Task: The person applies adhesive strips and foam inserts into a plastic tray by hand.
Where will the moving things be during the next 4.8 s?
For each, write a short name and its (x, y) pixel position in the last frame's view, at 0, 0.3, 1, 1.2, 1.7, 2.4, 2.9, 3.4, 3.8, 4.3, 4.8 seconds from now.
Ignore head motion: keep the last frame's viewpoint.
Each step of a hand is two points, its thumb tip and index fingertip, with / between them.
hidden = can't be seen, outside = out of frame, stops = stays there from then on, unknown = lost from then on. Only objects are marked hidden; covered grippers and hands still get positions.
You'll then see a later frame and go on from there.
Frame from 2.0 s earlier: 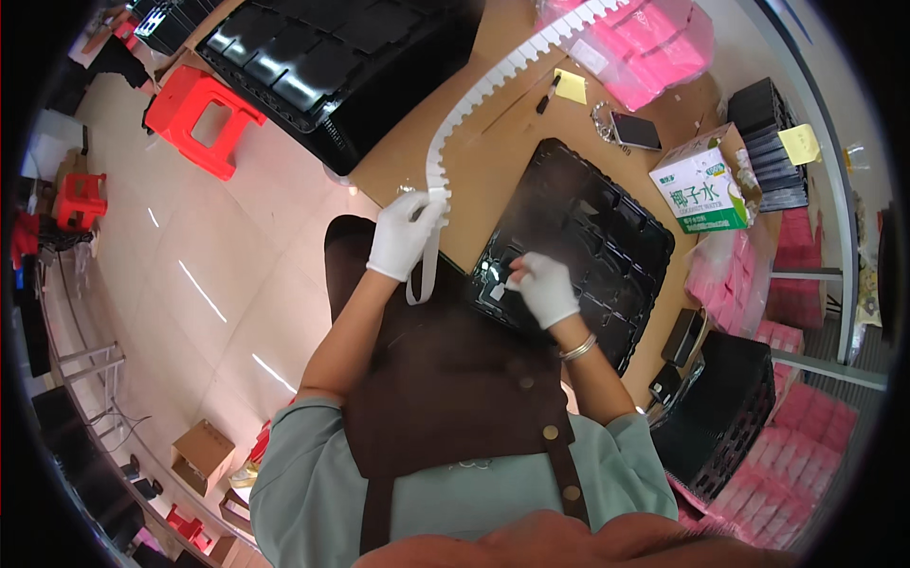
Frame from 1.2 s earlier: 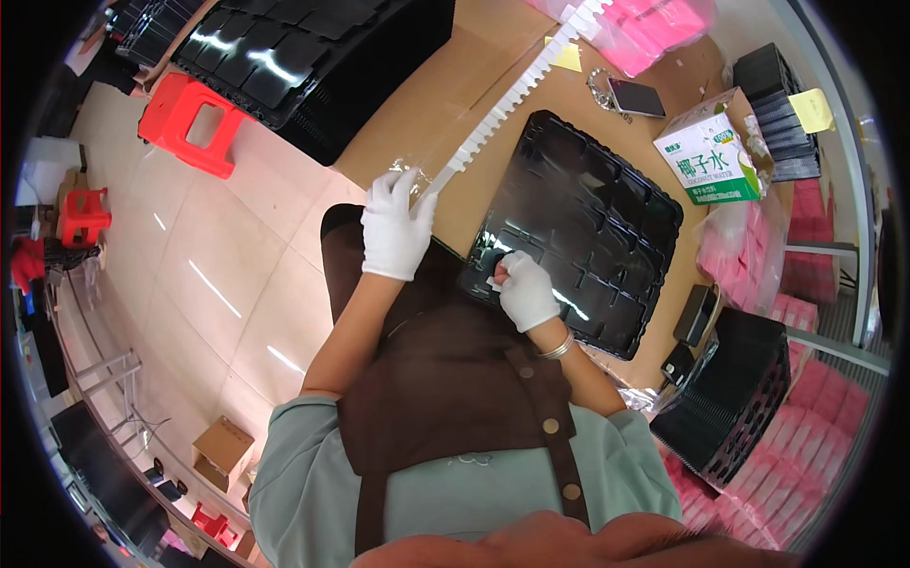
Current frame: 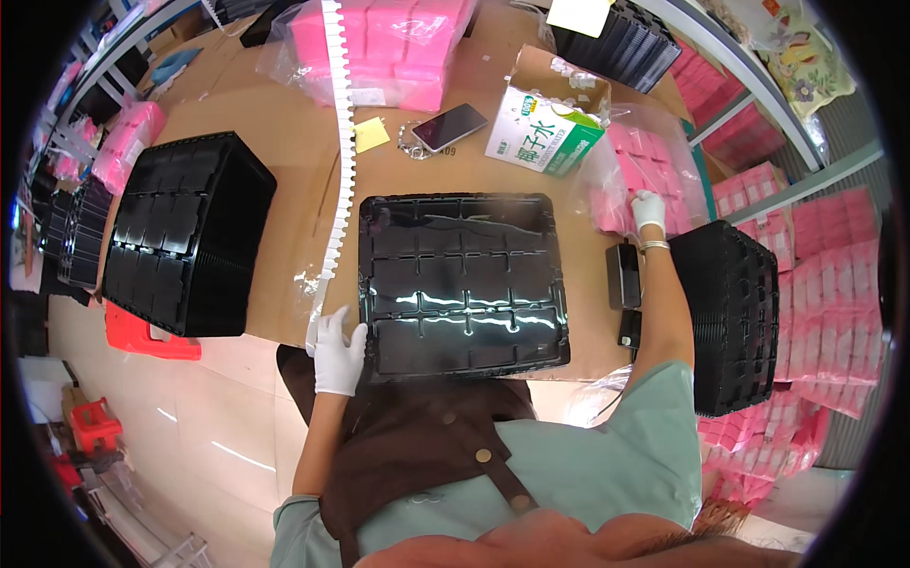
pink foam insert sheet: (640, 177) (639, 175) (470, 275) stops
left hand: (363, 331)/(348, 310) (396, 316)/(411, 311) (402, 288)/(405, 290) (392, 293)/(395, 296) (399, 293)/(400, 296) (462, 263)/(453, 231) (415, 238)/(393, 211) (415, 235)/(393, 210) (395, 364)/(408, 340) (396, 383)/(403, 355) (377, 356)/(367, 339)
right hand: (636, 199)/(635, 196) (667, 176)/(660, 181) (563, 275)/(569, 278) (553, 291)/(556, 282) (555, 285)/(554, 280) (485, 264)/(505, 228) (499, 256)/(530, 219) (509, 239)/(528, 208) (536, 348)/(529, 328) (542, 358)/(537, 343) (579, 334)/(577, 330)

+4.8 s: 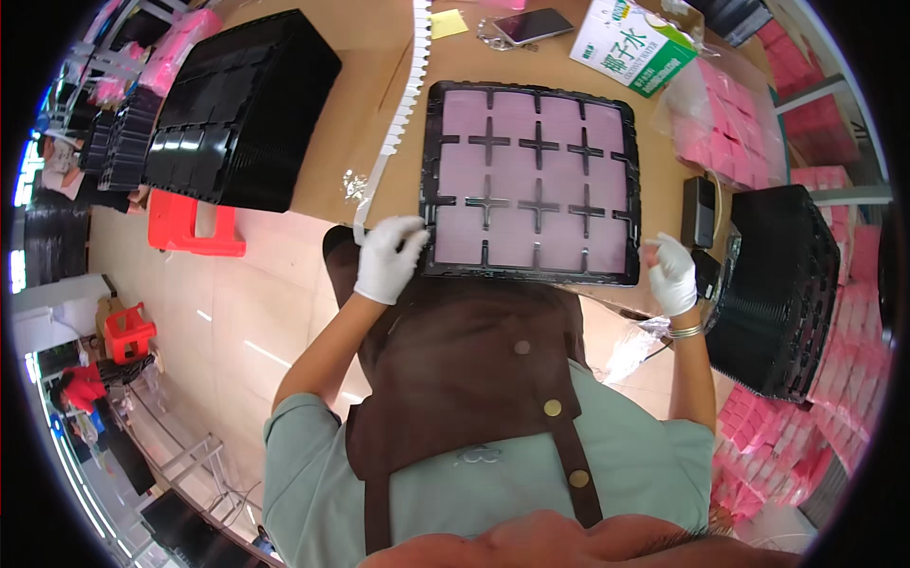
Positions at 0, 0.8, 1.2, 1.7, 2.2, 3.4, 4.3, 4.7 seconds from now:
long white adhesive tab strip: (417, 77) (417, 77) (417, 77) (417, 77) (438, 32) (362, 80) (371, 88) (391, 96)
black plastic tray: (535, 176) (468, 95) (151, 71) (211, 97) (218, 113) stops
pink foam insert sheet: (537, 176) (467, 91) hidden hidden hidden hidden hidden hidden
small white adhesive tab: hidden hidden hidden hidden hidden (461, 125) (455, 103) (455, 103)
small white adhesive tab: hidden hidden hidden hidden hidden hidden (399, 194) (424, 201)
left hand: (428, 244)/(420, 223) (317, 235)/(306, 224) (166, 167)/(153, 156) (242, 149)/(239, 143) (398, 140)/(379, 130) (370, 170)/(381, 173) (380, 177)/(389, 183) (380, 166)/(394, 169)
right hand: (646, 259)/(644, 255) (637, 250)/(664, 208) (516, 224)/(515, 199) (524, 218)/(522, 199) (491, 214)/(488, 199) (470, 123)/(467, 124) (411, 191)/(413, 185) (441, 200)/(438, 193)

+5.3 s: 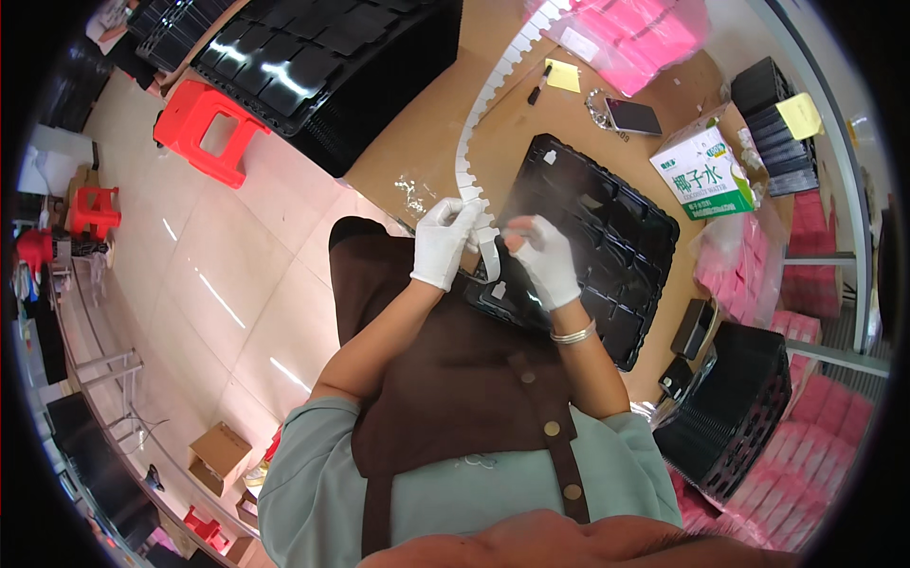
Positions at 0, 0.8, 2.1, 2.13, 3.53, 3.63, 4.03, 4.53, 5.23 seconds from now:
long white adhesive tab strip: (475, 114) (508, 76) (519, 103) (526, 108) (516, 110) (520, 104) (520, 68) (515, 56) (512, 64)
small white adhesive tab: hidden hidden (619, 340) (619, 339) (629, 349) (643, 309) hidden hidden hidden
left hand: (474, 204)/(477, 212) (483, 184)/(487, 190) (482, 188)/(489, 190) (487, 189)/(494, 191) (482, 189)/(487, 200) (481, 187)/(486, 198) (462, 185)/(469, 192) (461, 181)/(466, 185) (463, 188)/(468, 193)
right hand: (501, 243)/(508, 235) (661, 235)/(663, 232) (631, 336)/(630, 334) (628, 337)/(629, 335) (631, 342)/(634, 338) (645, 309)/(648, 303) (658, 235)/(657, 230) (663, 236)/(662, 235) (559, 157)/(558, 158)

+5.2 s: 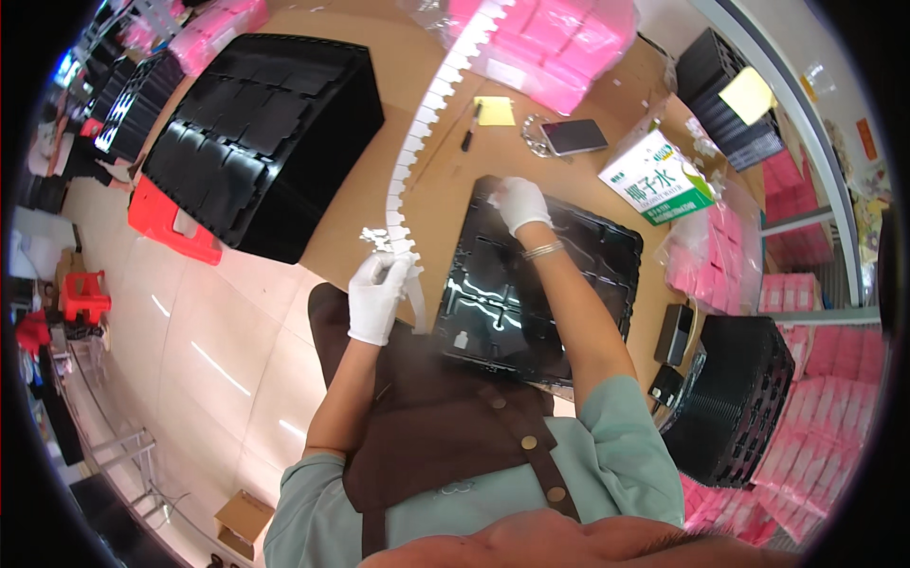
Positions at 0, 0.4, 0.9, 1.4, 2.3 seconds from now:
long white adhesive tab strip: (419, 131) (405, 139) (379, 172) (429, 204) (429, 204)
small white adhesive tab: (493, 200) (491, 199) (479, 284) hidden hidden
left hand: (404, 259)/(411, 262) (396, 263)/(399, 269) (378, 259)/(383, 260) (436, 307)/(426, 282) (453, 318)/(447, 295)
right hand: (503, 196)/(502, 196) (505, 195)/(505, 194) (504, 274)/(496, 275) (477, 340)/(472, 338) (469, 344)/(468, 344)

